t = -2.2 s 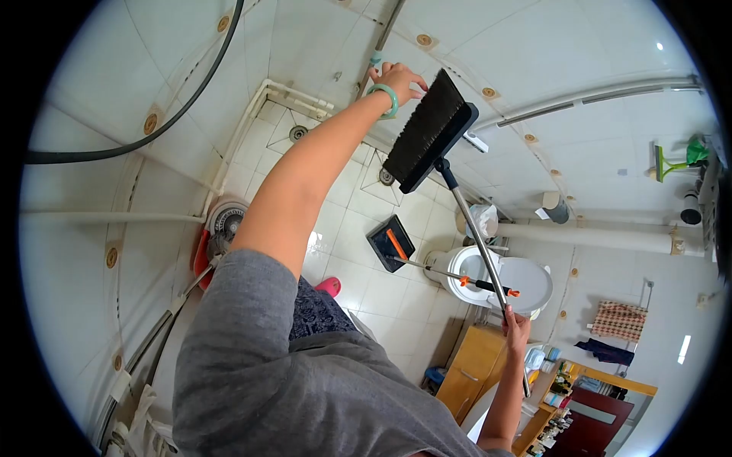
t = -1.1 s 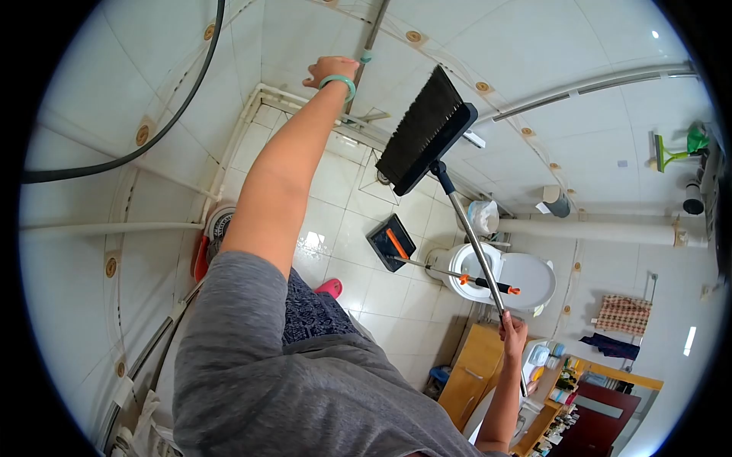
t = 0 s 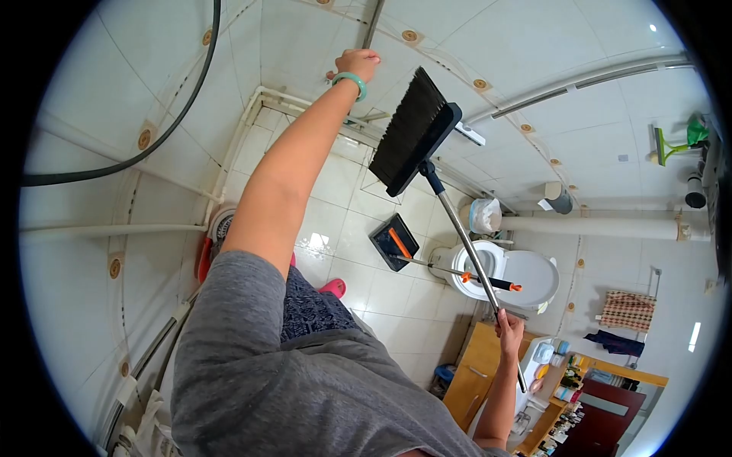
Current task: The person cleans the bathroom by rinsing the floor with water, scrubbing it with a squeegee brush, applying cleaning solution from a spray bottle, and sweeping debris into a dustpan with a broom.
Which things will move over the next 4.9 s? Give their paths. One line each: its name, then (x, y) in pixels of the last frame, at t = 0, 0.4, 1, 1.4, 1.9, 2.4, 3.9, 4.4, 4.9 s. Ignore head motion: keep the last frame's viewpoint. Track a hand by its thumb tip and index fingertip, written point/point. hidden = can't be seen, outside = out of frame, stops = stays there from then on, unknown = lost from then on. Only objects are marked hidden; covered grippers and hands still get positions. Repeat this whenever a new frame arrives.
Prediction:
black broom with metal handle: (429, 171) (435, 167) (436, 167) (432, 172) (429, 176) (441, 178) (445, 182) (451, 183) (454, 182)
left hand: (377, 61)/(377, 60) (356, 53)/(352, 53) (429, 65)/(428, 61) (418, 68)/(413, 67) (412, 56)/(413, 59) (379, 55)/(381, 60) (418, 105)/(423, 100) (377, 87)/(373, 86) (403, 121)/(408, 115)
right hand: (503, 309)/(498, 328) (501, 311)/(495, 328) (502, 312)/(496, 329) (500, 316)/(493, 332) (498, 317)/(492, 334) (498, 321)/(491, 338) (498, 325)/(491, 341) stops

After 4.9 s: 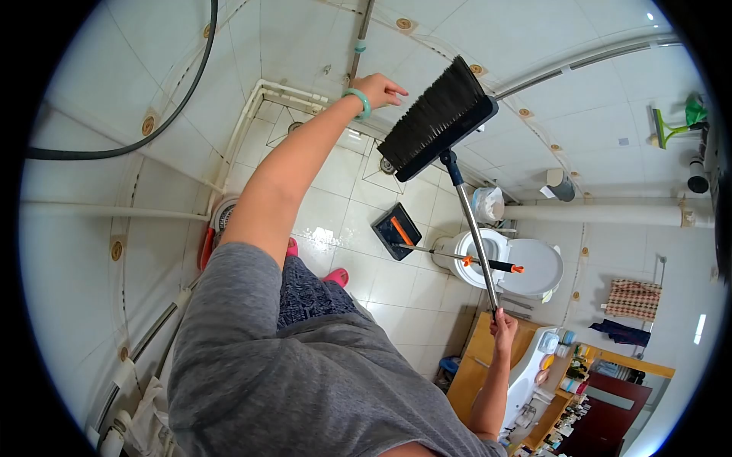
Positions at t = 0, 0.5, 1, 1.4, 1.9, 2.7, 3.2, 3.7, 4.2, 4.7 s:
black broom with metal handle: (450, 161) (447, 163) (467, 160) (463, 159) (462, 163) (471, 159) (464, 161) (468, 159) (462, 161) (462, 161)
left hand: (396, 101)/(401, 95) (384, 98)/(382, 97) (375, 111)/(377, 107) (383, 134)/(396, 123) (361, 115)/(360, 116) (384, 137)/(387, 130) (374, 123)/(371, 122) (387, 121)/(389, 115) (385, 118)/(384, 119) (377, 133)/(378, 126)

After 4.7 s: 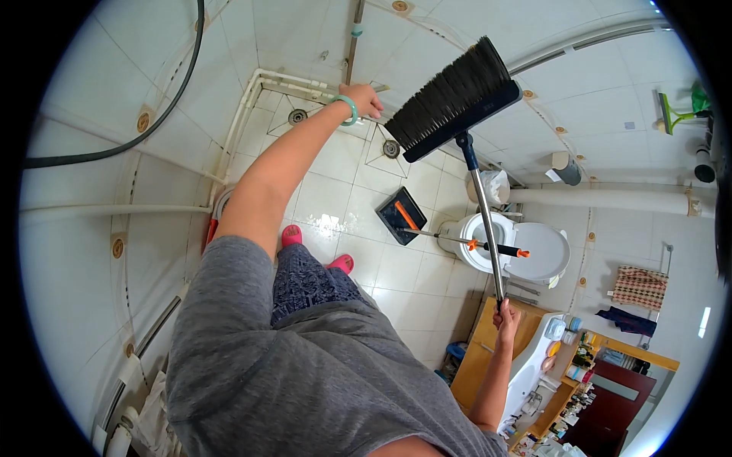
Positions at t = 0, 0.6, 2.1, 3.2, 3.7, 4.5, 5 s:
black broom with metal handle: (465, 143) hidden (355, 172) (379, 198) (415, 215) (421, 219) (426, 221)
left hand: (376, 115)/(378, 109) (375, 120)/(375, 120) (344, 79)/(339, 77) (471, 119)/(469, 114) (557, 182)/(554, 178) (567, 206)/(562, 198) (544, 199)/(548, 194)

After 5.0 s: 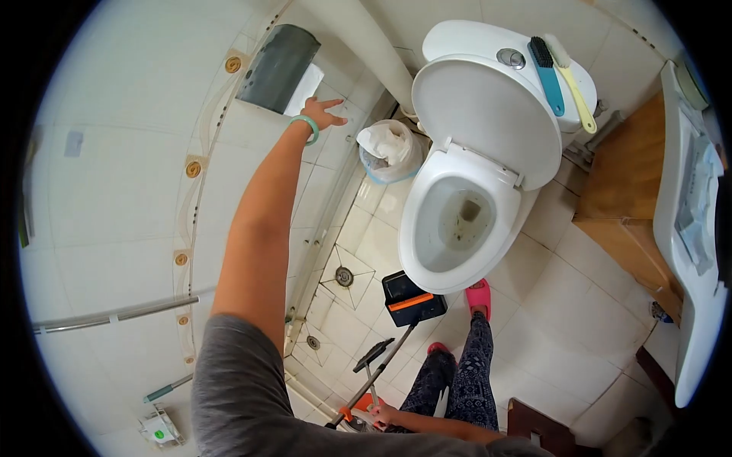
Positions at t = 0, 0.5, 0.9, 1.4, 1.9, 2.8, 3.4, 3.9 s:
black broom with metal handle: (367, 361) (376, 355) (377, 354) (379, 354) (380, 354) stops
left hand: (344, 124)/(340, 101) (339, 109)/(333, 108) (341, 114)/(332, 106) (339, 115)/(341, 109) (344, 112)/(343, 104) (344, 105)/(348, 100) (359, 110)/(346, 82) (347, 96)/(328, 73)
right hand: (370, 418)/(370, 414) (375, 415)/(376, 418) (377, 415)/(374, 415) (379, 413)/(376, 413) (379, 413)/(376, 411) (382, 409)/(381, 411) stops

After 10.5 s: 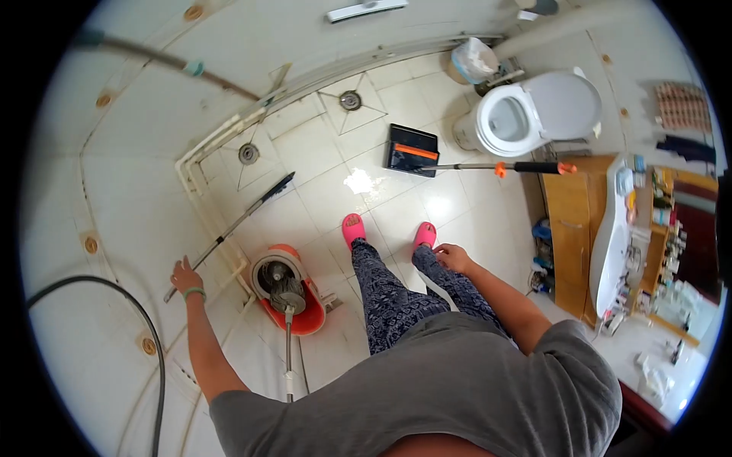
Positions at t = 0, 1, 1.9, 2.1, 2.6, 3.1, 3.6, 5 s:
black broom with metal handle: (263, 199) (289, 202) stops
black and orange long-handled dustpan: (413, 153) (413, 153) (407, 152) (403, 150) (392, 143) (368, 110) (339, 104) (377, 174)
left hand: (192, 275)/(185, 258) (468, 202)/(447, 179) (449, 140)/(447, 142) (441, 128)/(435, 122) (446, 112)/(440, 123) (484, 86)/(469, 91) (425, 64)/(421, 59) (419, 173)/(411, 184)
right hand: (438, 256)/(434, 253) (512, 309)/(509, 309) (503, 255)/(501, 254) (500, 240)/(498, 240) (499, 222)/(498, 221) (502, 234)/(500, 234) (509, 233)/(507, 233) (538, 228)/(537, 229)

